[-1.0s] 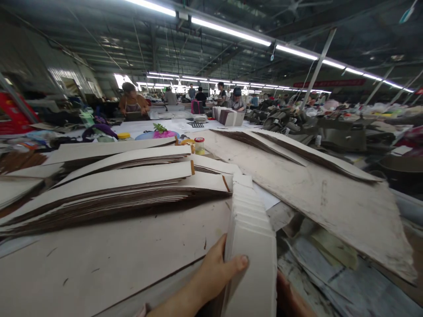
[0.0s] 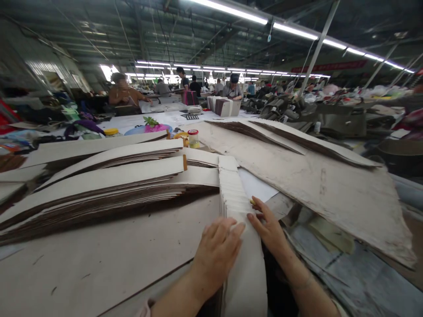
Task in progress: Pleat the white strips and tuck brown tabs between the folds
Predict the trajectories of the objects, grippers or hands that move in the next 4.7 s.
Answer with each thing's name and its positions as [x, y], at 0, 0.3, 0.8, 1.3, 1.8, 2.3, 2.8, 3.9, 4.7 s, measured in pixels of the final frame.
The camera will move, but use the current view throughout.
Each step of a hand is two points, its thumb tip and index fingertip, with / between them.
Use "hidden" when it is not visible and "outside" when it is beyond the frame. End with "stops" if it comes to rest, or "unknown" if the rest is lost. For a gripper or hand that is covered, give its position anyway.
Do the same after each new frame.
stack of white strips: [239, 220] [240, 222] [239, 223] [237, 208] [239, 203] [238, 196] [238, 198] [237, 199] [235, 200]
left hand: [237, 241]/[240, 225] [235, 249]/[243, 243] [231, 246]/[238, 239] [235, 221]/[247, 209] [236, 222]/[249, 217] [242, 222]/[251, 221] [244, 228]/[251, 231] [240, 229]/[240, 225] [234, 228]/[233, 228]
right hand: [251, 214]/[253, 199] [254, 228]/[256, 212] [252, 234]/[246, 224] [251, 236]/[245, 229] [254, 246]/[248, 234] [253, 245]/[247, 236] [254, 245]/[248, 235] [255, 235]/[246, 214] [245, 235]/[236, 222]

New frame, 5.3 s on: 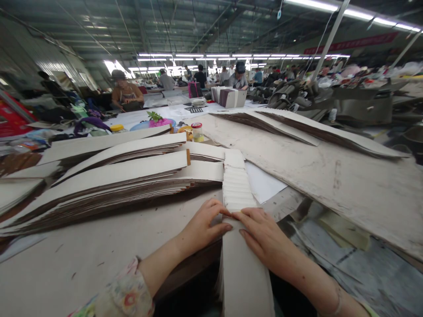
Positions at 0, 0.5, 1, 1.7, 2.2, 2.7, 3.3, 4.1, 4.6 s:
left hand: [232, 228]/[233, 218] [224, 232]/[231, 221] [226, 218]/[222, 225] [236, 219]/[239, 209] [243, 231]/[244, 207] [242, 231]/[241, 209] [241, 233]/[238, 223] [247, 217]/[253, 214] [248, 222]/[255, 223]
right hand: [247, 229]/[232, 216] [245, 236]/[231, 220] [247, 240]/[232, 221] [249, 243]/[242, 227] [261, 239]/[263, 216] [258, 228]/[255, 221] [255, 235]/[251, 229] [258, 239]/[251, 223] [258, 238]/[252, 222]

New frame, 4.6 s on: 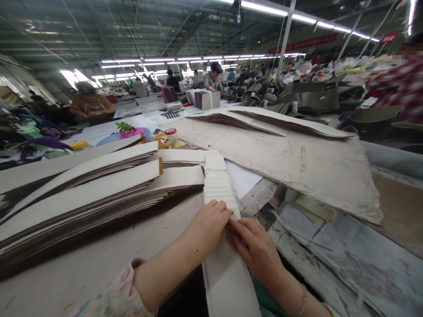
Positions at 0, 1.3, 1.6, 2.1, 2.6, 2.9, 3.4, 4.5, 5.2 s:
white strip with brown end: hidden hidden hidden [218, 224] [215, 226] [209, 230] [208, 231] [208, 231] [216, 229]
left hand: [225, 221]/[232, 220] [211, 222]/[222, 221] [213, 227]/[220, 229] [203, 229]/[209, 223] [201, 232]/[207, 232] [203, 233]/[205, 234] [209, 224]/[204, 230] [210, 226]/[201, 232] [213, 248]/[208, 237]
right hand: [235, 234]/[228, 220] [229, 228]/[222, 217] [228, 230]/[222, 224] [227, 230]/[223, 225] [225, 233]/[208, 229] [224, 237]/[209, 230] [226, 239]/[209, 230] [226, 239]/[208, 230] [232, 232]/[232, 210]

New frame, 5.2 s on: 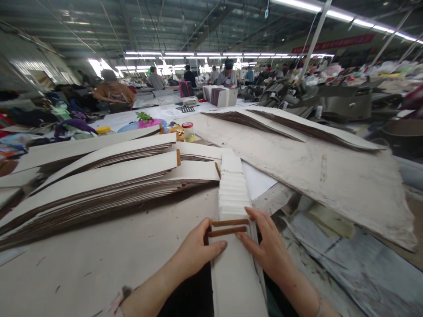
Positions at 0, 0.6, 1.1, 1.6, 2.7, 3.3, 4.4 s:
stack of white strips: [235, 195] [234, 214] [231, 217] [229, 221] [229, 218] [229, 216] [236, 217]
white strip with brown end: [237, 278] [193, 283] [98, 293] outside [59, 294] [71, 296] [95, 252]
white strip with brown end: [230, 226] [186, 231] [110, 250] outside [96, 238] [96, 282] [96, 282]
left hand: [225, 244]/[220, 233] [176, 247]/[174, 234] unknown

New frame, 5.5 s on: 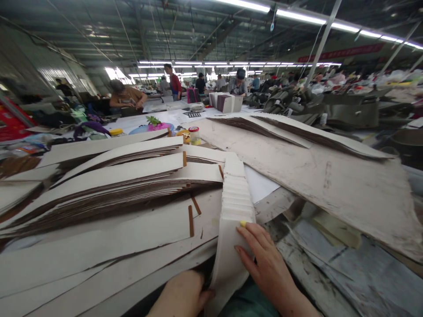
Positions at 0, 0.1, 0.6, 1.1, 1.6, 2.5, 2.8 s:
stack of white strips: [237, 220] [236, 220] [239, 217] [238, 217] [238, 214] [239, 212] [240, 210]
left hand: [211, 288]/[207, 293] [214, 270]/[211, 280] [234, 226]/[239, 214] [235, 227]/[240, 211] [235, 226]/[234, 219] [242, 225]/[253, 223] [244, 230]/[252, 228]
right hand: [242, 249]/[238, 229] [241, 248]/[237, 229] [255, 233]/[254, 217] [251, 225]/[252, 220] [252, 235]/[244, 231] [255, 238]/[248, 231] [256, 239]/[248, 231]

